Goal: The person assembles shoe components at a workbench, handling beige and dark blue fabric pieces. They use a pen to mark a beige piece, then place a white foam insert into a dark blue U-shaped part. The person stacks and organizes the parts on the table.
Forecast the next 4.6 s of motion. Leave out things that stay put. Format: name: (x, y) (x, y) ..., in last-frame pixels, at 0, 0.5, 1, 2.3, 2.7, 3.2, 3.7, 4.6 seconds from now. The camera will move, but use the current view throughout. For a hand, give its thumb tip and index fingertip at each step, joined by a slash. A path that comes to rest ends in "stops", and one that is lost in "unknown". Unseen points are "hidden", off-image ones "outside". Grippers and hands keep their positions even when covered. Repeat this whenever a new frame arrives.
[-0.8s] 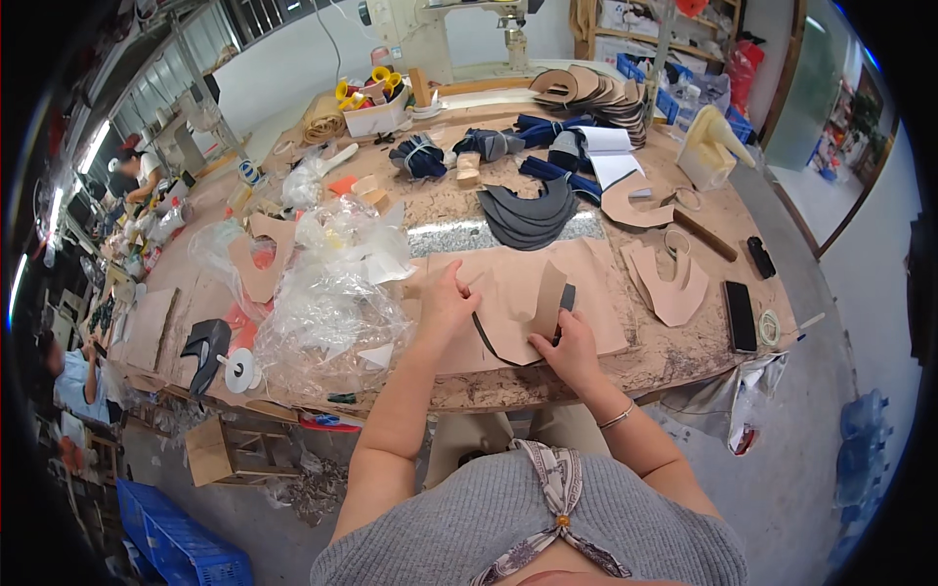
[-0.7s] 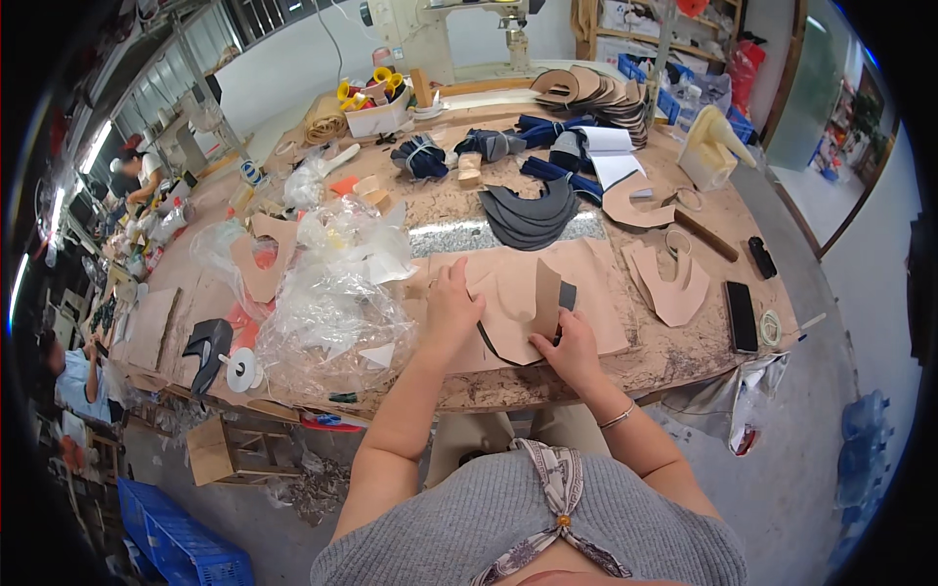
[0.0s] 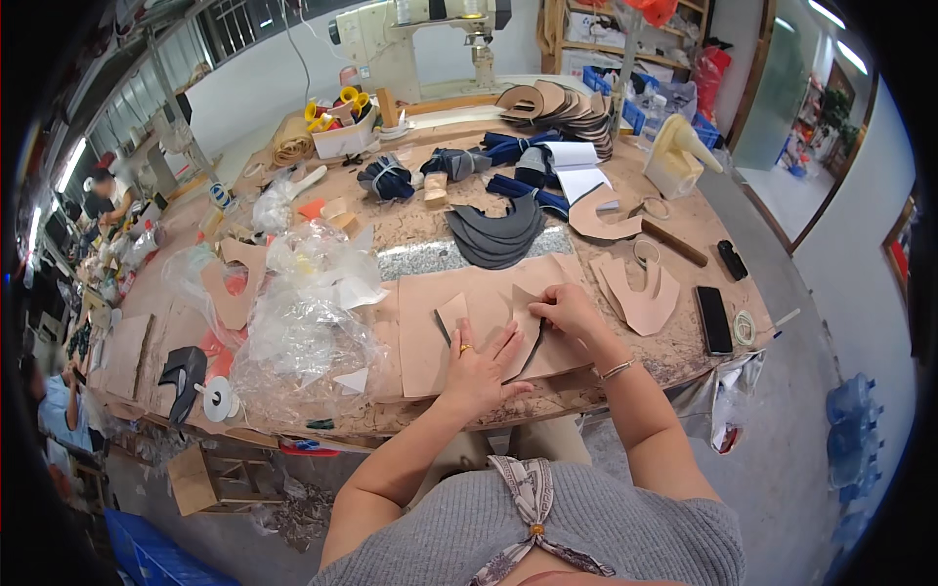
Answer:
beige U-shaped shoe piece with dark backing: (491, 334) (485, 339) (483, 339) (595, 192) (598, 205) stops
dark blue-grey U-shaped fabric piece: (495, 231) (495, 231) (495, 231) (495, 231) (482, 229) (457, 335) stops
thin white translucent insert sheet: (356, 283) (356, 283) (356, 283) (356, 283) (356, 283) (356, 283) (373, 275) (416, 297)
left hand: (531, 388)/(516, 332) (538, 402)/(520, 339) (540, 421)/(521, 361) (499, 364)/(492, 341) (500, 360)/(496, 344) (366, 266)/(345, 241) (368, 259)/(362, 251) (397, 301)/(400, 283)
right hand: (533, 309)/(538, 310) (532, 317)/(536, 299) (507, 335)/(512, 292) (592, 221)/(588, 202) (504, 229)/(505, 220) (502, 361)/(490, 337) (457, 332)/(455, 309) (441, 281)/(442, 258)

